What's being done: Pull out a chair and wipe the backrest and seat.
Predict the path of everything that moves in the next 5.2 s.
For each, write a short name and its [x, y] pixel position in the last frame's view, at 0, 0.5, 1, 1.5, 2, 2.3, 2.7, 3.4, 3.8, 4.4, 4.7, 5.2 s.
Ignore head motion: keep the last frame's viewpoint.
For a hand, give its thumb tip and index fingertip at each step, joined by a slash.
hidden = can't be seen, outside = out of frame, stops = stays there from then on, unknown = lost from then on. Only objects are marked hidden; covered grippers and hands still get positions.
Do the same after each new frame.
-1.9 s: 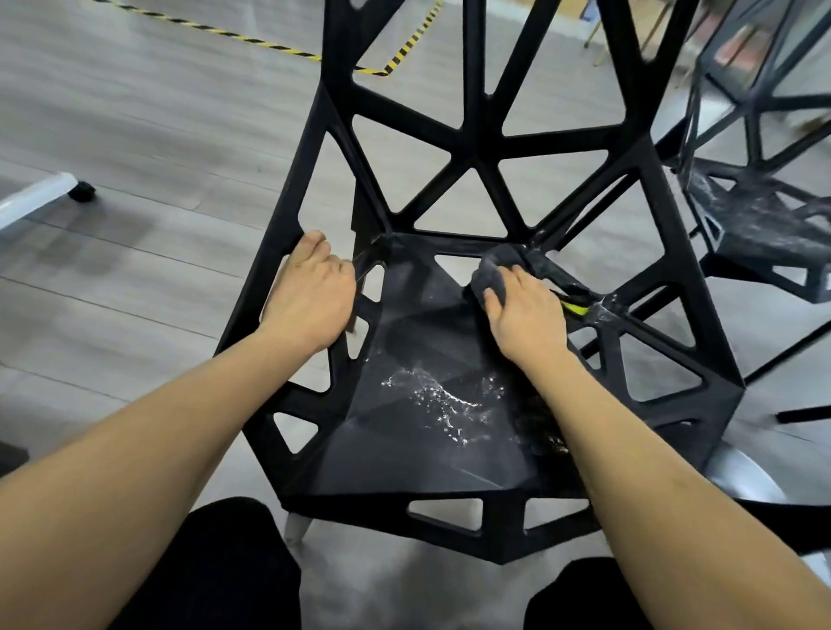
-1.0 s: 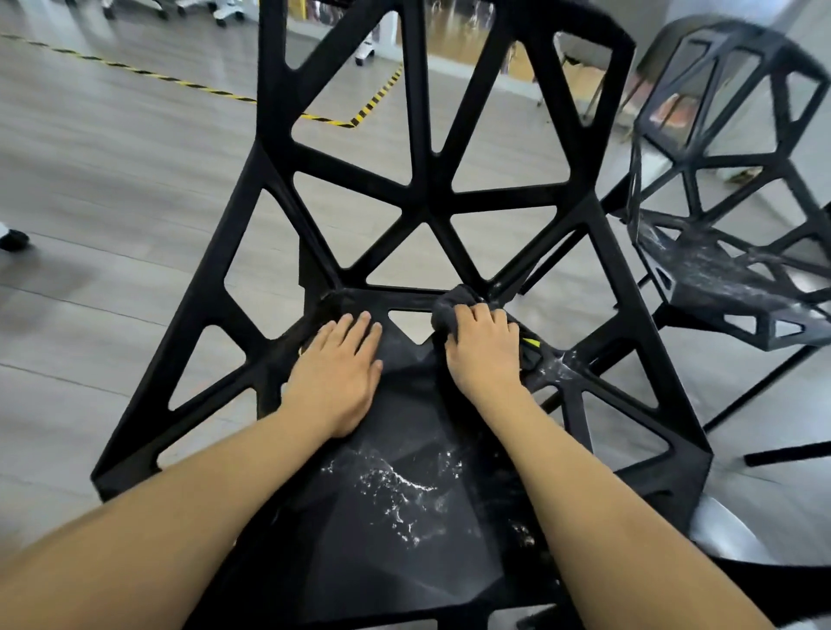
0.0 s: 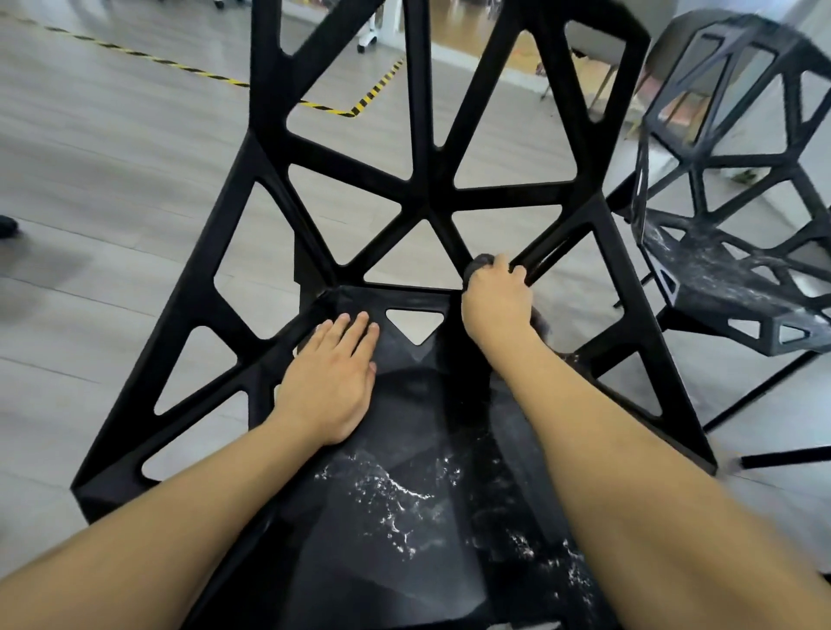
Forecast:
gray cloth with yellow tag: [486, 275] [370, 292] [497, 299] [481, 299] [456, 297] [469, 297] [445, 299] [365, 306] [317, 439] [304, 470] [500, 475] [377, 526]
left hand: [370, 360]/[365, 329] [360, 370]/[357, 344] [364, 360]/[360, 331] [365, 361]/[362, 332] [365, 360]/[363, 330] [369, 359]/[368, 325] [367, 355]/[374, 316] [217, 419]/[227, 400] [208, 410]/[222, 395] [193, 414]/[221, 389] [202, 416]/[229, 396] [189, 412]/[216, 389]
right hand: [477, 296]/[491, 277] [349, 307]/[365, 299] [466, 311]/[481, 296] [467, 310]/[487, 293] [435, 311]/[451, 304] [453, 305]/[480, 308] [420, 317]/[433, 310] [357, 313]/[365, 306] [282, 472]/[300, 456] [255, 495]/[292, 462] [474, 472]/[488, 496] [348, 550]/[372, 500]

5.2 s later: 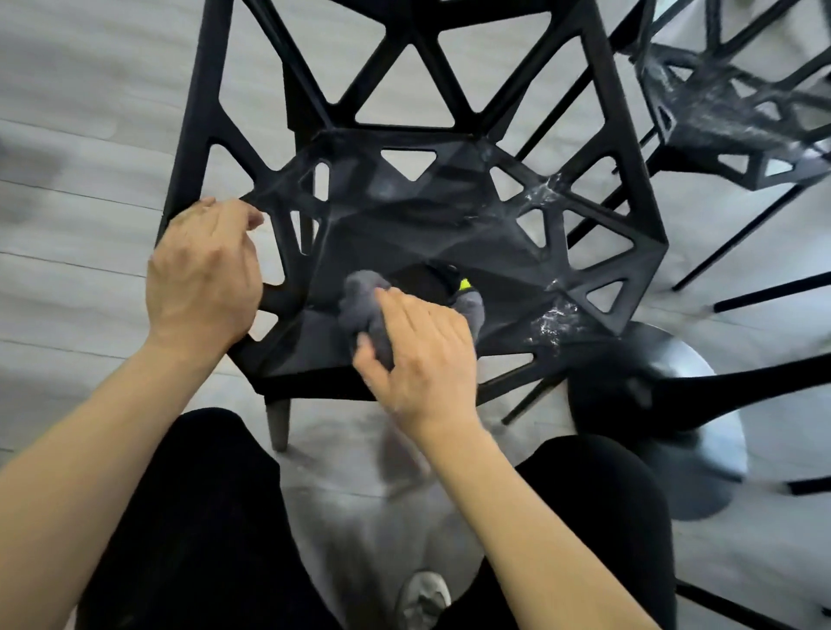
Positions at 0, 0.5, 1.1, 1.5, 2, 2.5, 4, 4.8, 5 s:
gray cloth with yellow tag: [396, 314] [449, 292] [474, 240] [441, 174] [486, 144] [515, 152] [440, 167] [452, 240] [534, 225]
left hand: [227, 233]/[244, 217] [396, 253]/[399, 243] [392, 210]/[396, 190] [397, 201]/[385, 166] [397, 200]/[388, 165] [394, 203]/[385, 164] [398, 200]/[382, 160] [389, 200]/[374, 164] [389, 202]/[374, 166]
right hand: [375, 328]/[390, 299] [428, 310]/[430, 270] [459, 254]/[453, 221] [422, 195]/[414, 162] [463, 167]/[468, 146] [504, 180]/[504, 146] [421, 179]/[412, 158] [448, 256]/[436, 240] [515, 240]/[519, 241]

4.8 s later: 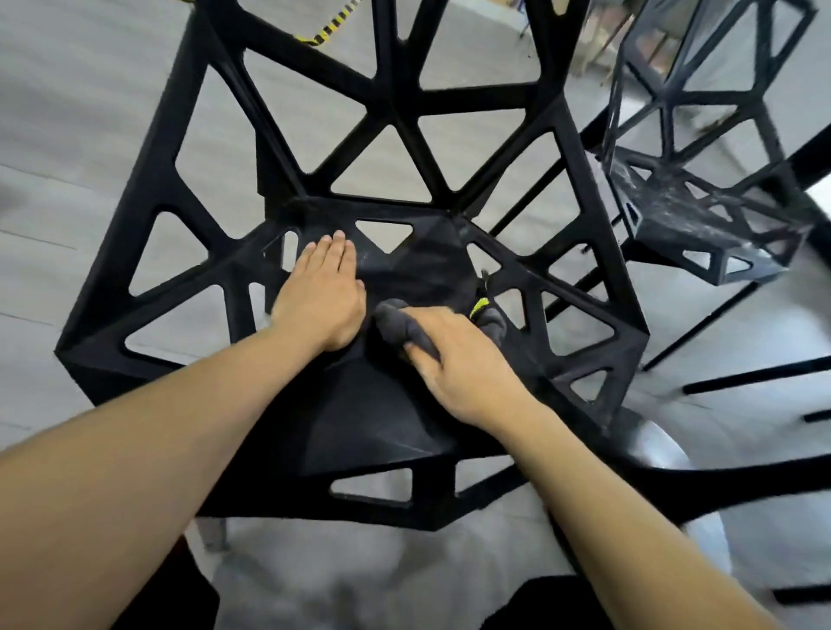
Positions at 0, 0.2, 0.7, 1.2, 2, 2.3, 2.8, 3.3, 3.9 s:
gray cloth with yellow tag: [422, 327] [511, 316] [585, 404] [578, 349] [658, 217] [534, 270] [527, 227] [506, 191] [438, 204]
left hand: [357, 277]/[344, 238] [356, 279]/[344, 240] [373, 288]/[367, 259] [467, 326]/[458, 290] [458, 314]/[466, 281] [446, 308]/[428, 272] [425, 289]/[417, 247] [426, 291]/[417, 249] [422, 298]/[415, 260]
right hand: [417, 346]/[405, 325] [490, 330]/[495, 331] [577, 417]/[591, 378] [533, 357]/[547, 320] [613, 219]/[610, 196] [502, 296]/[495, 264] [484, 246]/[482, 234] [459, 193]/[455, 186] [427, 209]/[424, 202]

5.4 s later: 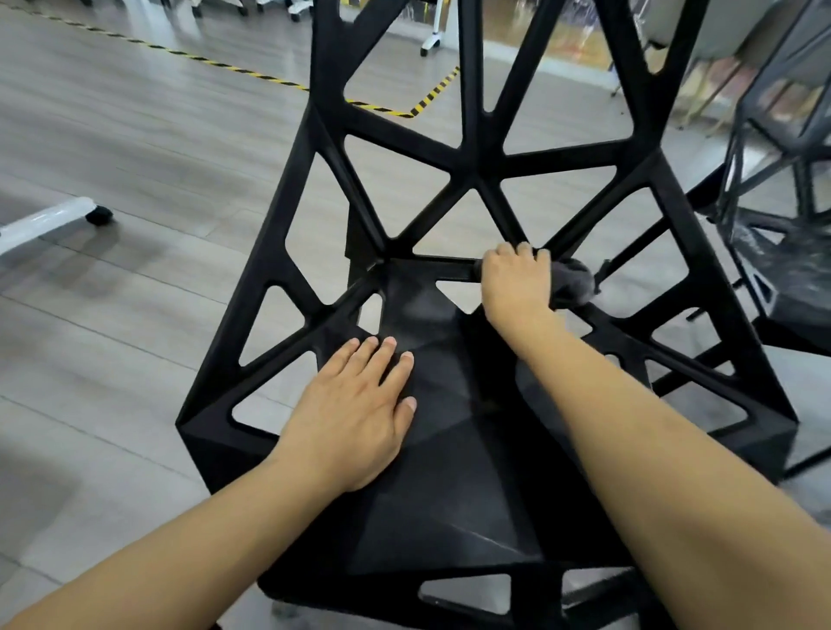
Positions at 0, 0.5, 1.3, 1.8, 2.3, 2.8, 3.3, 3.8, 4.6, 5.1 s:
gray cloth with yellow tag: [552, 279] [533, 375] [369, 482] [416, 558] [632, 551] [739, 438] [667, 241] [621, 299] [525, 318] [431, 365]
left hand: [407, 397]/[397, 358] [402, 390]/[397, 355] [264, 397]/[284, 371] [256, 386]/[244, 399] [269, 398]/[225, 428] [528, 424]/[524, 372] [529, 419]/[531, 372] [528, 424]/[531, 370] [518, 408]/[515, 371] [342, 400]/[336, 374]
right hand: [503, 277]/[499, 267] [503, 341]/[498, 340] [298, 510]/[336, 445] [349, 587]/[375, 516] [643, 551]/[648, 515] [716, 438]/[753, 381] [666, 258]/[698, 215] [561, 327]/[556, 312] [501, 337]/[490, 316] [395, 385]/[389, 349]

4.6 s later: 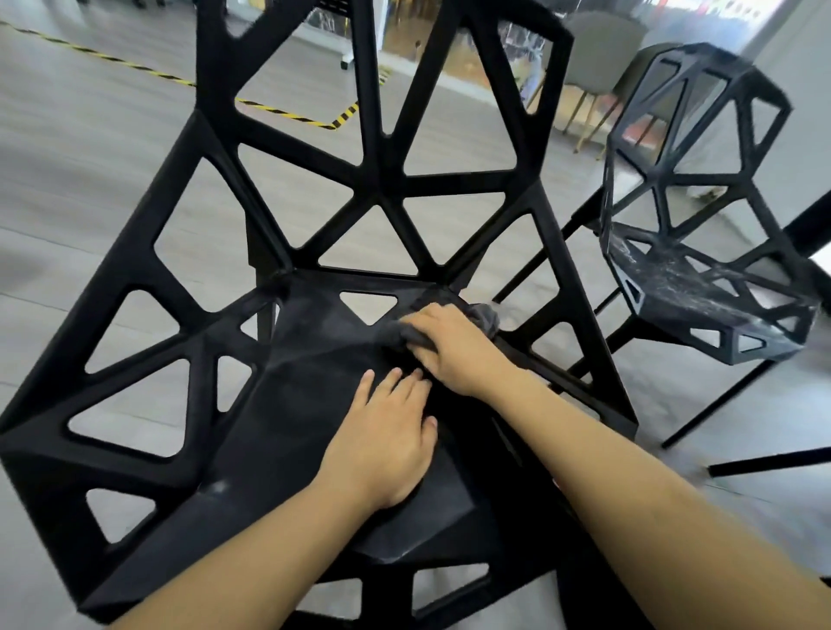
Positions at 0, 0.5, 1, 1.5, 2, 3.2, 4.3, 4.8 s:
gray cloth with yellow tag: [439, 327] [350, 378] [334, 454] [293, 560] [483, 552] [533, 196] [287, 464] [403, 495]
left hand: [433, 412]/[431, 377] [256, 421]/[251, 395] [249, 421]/[250, 396] [246, 411]/[253, 395] [261, 427]/[253, 419] [365, 433]/[374, 380] [92, 380]/[109, 282] [90, 445]/[141, 373]
right hand: [418, 346]/[407, 327] [313, 401]/[308, 365] [306, 485]/[308, 464] [220, 598]/[259, 516] [462, 565]/[494, 523] [539, 186]/[545, 190] [196, 481]/[224, 423] [355, 563]/[358, 479]

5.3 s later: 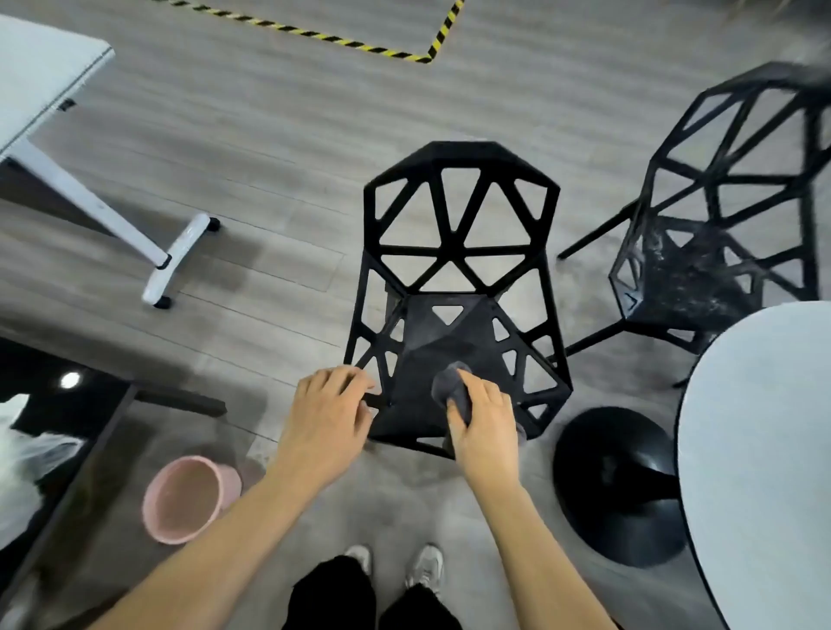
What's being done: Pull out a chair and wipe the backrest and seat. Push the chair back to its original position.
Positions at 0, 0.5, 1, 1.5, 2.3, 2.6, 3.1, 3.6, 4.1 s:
black geometric lattice chair: [451, 330] [451, 330] [451, 330] [451, 330] [448, 315] [445, 310] [425, 309] [407, 371] [418, 425]
gray cloth with yellow tag: [461, 392] [406, 263] [358, 143] [433, 124] [408, 164] [398, 183] [334, 221] [257, 365] [275, 535]
left hand: [358, 406]/[370, 389] [279, 265]/[292, 246] [237, 120]/[254, 103] [367, 52]/[387, 59] [475, 148]/[499, 164] [470, 155]/[493, 172] [412, 158]/[422, 172] [340, 241]/[370, 260] [309, 347]/[349, 348]
right hand: [451, 403]/[461, 373] [394, 283]/[403, 245] [349, 163]/[365, 129] [428, 127]/[450, 117] [397, 137]/[417, 171] [381, 162]/[410, 169] [317, 199]/[348, 201] [237, 339]/[279, 339] [246, 503]/[291, 491]

